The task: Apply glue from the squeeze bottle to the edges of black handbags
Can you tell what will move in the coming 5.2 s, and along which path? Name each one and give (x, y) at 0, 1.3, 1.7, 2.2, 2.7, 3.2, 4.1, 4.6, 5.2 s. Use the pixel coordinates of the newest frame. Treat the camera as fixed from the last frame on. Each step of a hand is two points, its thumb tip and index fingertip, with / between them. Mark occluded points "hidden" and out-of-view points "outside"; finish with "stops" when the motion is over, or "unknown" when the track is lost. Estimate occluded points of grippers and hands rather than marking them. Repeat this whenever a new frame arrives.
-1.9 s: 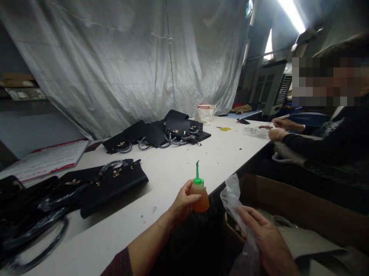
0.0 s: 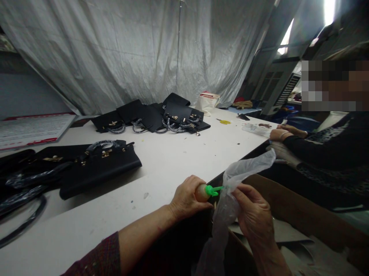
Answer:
amber glue squeeze bottle with green nozzle: (204, 192) (201, 191) (202, 193) (203, 194) (201, 192) (199, 189) (204, 199) (205, 203) (206, 204)
translucent white plastic wrapper: (228, 202) (218, 195) (217, 202) (217, 203) (212, 208) (216, 196) (243, 185) (227, 195) (228, 197)
left hand: (216, 208)/(208, 187) (213, 203)/(206, 189) (213, 205)/(207, 189) (213, 207)/(209, 190) (213, 207)/(208, 192) (211, 202)/(207, 186) (204, 204)/(208, 190) (206, 210)/(212, 195) (207, 212)/(213, 199)
right hand: (233, 187)/(237, 187) (224, 187)/(224, 182) (224, 186)/(225, 187) (225, 185)/(226, 189) (221, 188)/(222, 192) (233, 180)/(235, 180) (245, 171)/(250, 166) (233, 183)/(231, 178) (233, 186)/(233, 184)

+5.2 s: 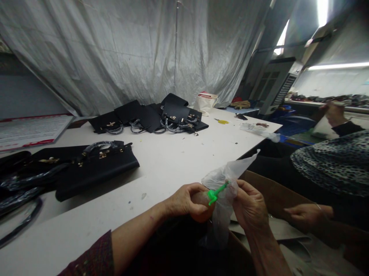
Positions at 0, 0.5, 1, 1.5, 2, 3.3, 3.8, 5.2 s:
amber glue squeeze bottle with green nozzle: (204, 203) (206, 202) (203, 198) (203, 194) (205, 198) (201, 192) (200, 191) (199, 189)
translucent white plastic wrapper: (225, 195) (225, 196) (222, 195) (224, 196) (222, 195) (218, 189) (220, 192) (215, 186)
left hand: (205, 211)/(210, 198) (207, 210)/(214, 196) (204, 202)/(211, 188) (208, 205)/(209, 188) (209, 203)/(210, 187) (206, 193)/(206, 182) (207, 197)/(207, 183) (201, 184)/(201, 180)
right hand: (230, 185)/(230, 183) (235, 185)/(230, 182) (230, 182)/(227, 175) (228, 180)/(230, 179) (226, 176)/(228, 176) (220, 170)/(221, 167) (221, 171)/(221, 171) (218, 168)/(220, 165)

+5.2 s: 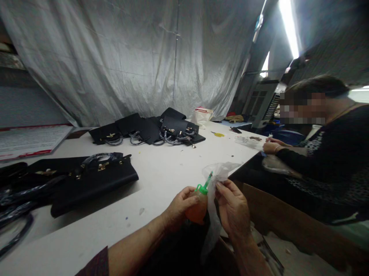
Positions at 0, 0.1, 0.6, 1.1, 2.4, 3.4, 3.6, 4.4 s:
translucent white plastic wrapper: (213, 201) (213, 203) (217, 208) (219, 207) (215, 197) (227, 189) (229, 198) (226, 195)
left hand: (200, 198)/(200, 194) (204, 203)/(200, 195) (210, 216)/(198, 200) (210, 218)/(198, 202) (201, 204)/(208, 199) (213, 224)/(202, 206) stops
right hand: (216, 182)/(218, 179) (216, 183)/(217, 178) (218, 184)/(218, 185) (219, 187)/(221, 189) (220, 183)/(219, 181) (227, 194)/(224, 193) (223, 197)/(222, 195) (223, 198)/(225, 206)

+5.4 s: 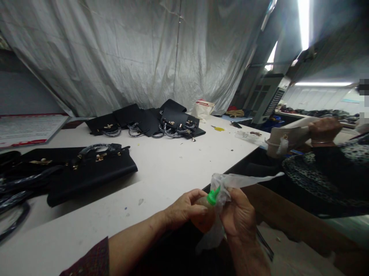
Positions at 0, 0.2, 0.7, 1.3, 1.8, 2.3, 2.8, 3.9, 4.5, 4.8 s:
amber glue squeeze bottle with green nozzle: (205, 211) (203, 209) (203, 202) (204, 201) (204, 202) (202, 200) (203, 199) (203, 199) (201, 196) (201, 197)
translucent white plastic wrapper: (221, 199) (219, 196) (220, 198) (227, 189) (225, 188) (225, 190) (222, 196) (225, 200) (221, 199) (221, 202)
left hand: (208, 214)/(208, 202) (206, 210)/(206, 200) (208, 213)/(205, 199) (209, 215)/(206, 200) (209, 215)/(207, 201) (208, 207)/(201, 191) (212, 212)/(202, 195) (213, 216)/(203, 193) (211, 210)/(201, 189) (207, 208)/(202, 188)
right hand: (226, 186)/(226, 185) (223, 184)/(222, 185) (226, 190)/(225, 189) (227, 190)/(225, 194) (228, 190)/(231, 203) (234, 188)/(236, 199) (238, 184)/(241, 195) (228, 187)/(226, 191) (232, 192)/(231, 190) (231, 193)/(232, 195)

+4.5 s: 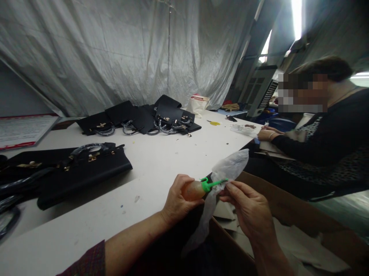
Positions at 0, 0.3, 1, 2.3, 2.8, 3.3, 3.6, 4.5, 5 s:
translucent white plastic wrapper: (215, 192) (215, 194) (216, 196) (221, 186) (218, 195) (215, 197) (216, 199) (216, 192) (216, 192)
left hand: (206, 203)/(196, 183) (203, 201)/(197, 182) (201, 201)/(196, 184) (204, 204)/(196, 186) (202, 203)/(199, 186) (206, 207)/(197, 188) (208, 209)/(197, 190) (206, 205)/(195, 185) (207, 206)/(196, 187)
right hand: (225, 184)/(224, 183) (224, 185)/(226, 187) (226, 186)/(227, 191) (224, 186)/(222, 188) (226, 187)/(226, 193) (225, 190)/(225, 196) (222, 194)/(221, 201) (222, 185)/(222, 183) (226, 184)/(225, 183)

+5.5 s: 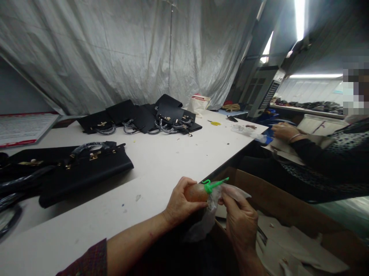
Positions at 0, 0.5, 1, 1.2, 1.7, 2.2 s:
translucent white plastic wrapper: (216, 200) (214, 199) (216, 192) (217, 191) (217, 193) (213, 198)
left hand: (209, 206)/(197, 186) (208, 205)/(197, 187) (207, 205)/(197, 186) (205, 203)/(195, 185) (206, 204)/(198, 186) (201, 201)/(199, 186)
right hand: (222, 191)/(221, 188) (226, 185)/(228, 182) (226, 185)/(227, 182) (226, 190)/(225, 185) (228, 188)/(227, 187) (226, 190)/(227, 191)

